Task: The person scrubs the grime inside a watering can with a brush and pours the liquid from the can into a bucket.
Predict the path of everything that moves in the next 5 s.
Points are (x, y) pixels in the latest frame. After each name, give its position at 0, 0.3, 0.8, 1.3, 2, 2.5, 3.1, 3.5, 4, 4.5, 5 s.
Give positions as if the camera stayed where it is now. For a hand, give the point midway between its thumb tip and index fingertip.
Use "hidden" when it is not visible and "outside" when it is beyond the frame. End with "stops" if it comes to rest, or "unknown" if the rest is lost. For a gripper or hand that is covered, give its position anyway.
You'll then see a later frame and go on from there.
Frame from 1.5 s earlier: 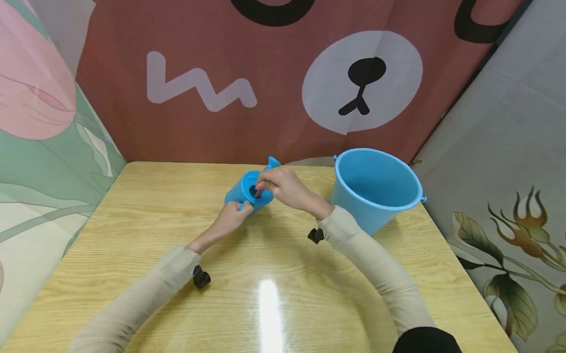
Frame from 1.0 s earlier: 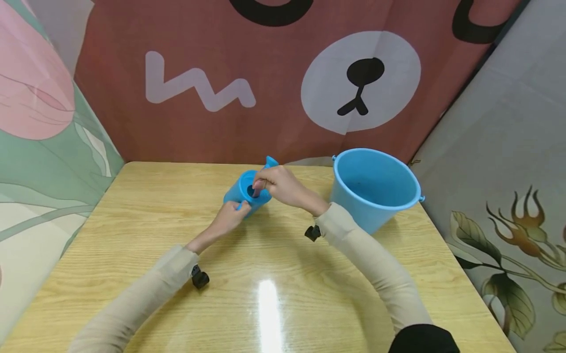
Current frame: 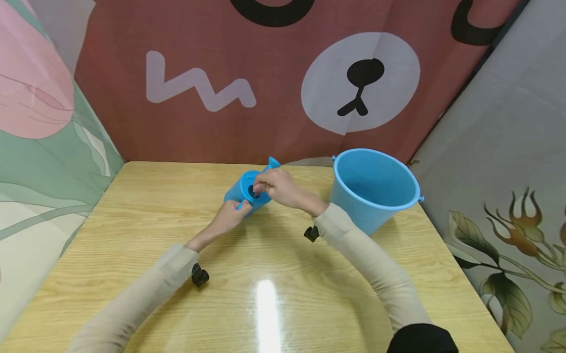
right hand: (258, 190) (260, 192) (261, 190) (263, 190) (265, 193) (265, 193) (261, 186) (260, 181) (266, 179) stops

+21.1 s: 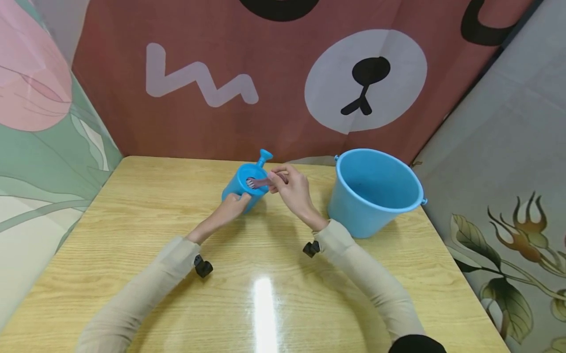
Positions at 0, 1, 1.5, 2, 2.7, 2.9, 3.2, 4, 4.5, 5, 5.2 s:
right hand: (272, 174) (266, 171) (263, 174) (262, 175) (260, 181) (262, 176) (260, 179) (260, 179) (264, 173) (270, 168) (269, 168)

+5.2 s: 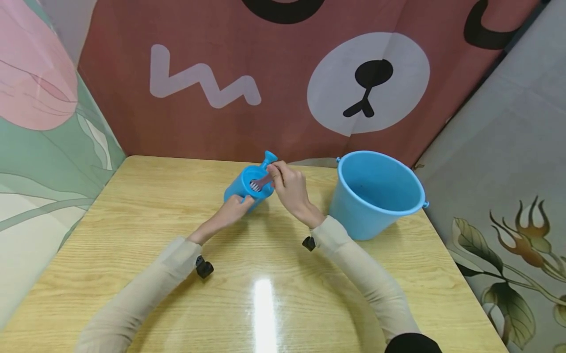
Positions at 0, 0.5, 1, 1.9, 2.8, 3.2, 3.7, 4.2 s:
right hand: (271, 169) (269, 170) (269, 171) (268, 171) (265, 177) (269, 179) stops

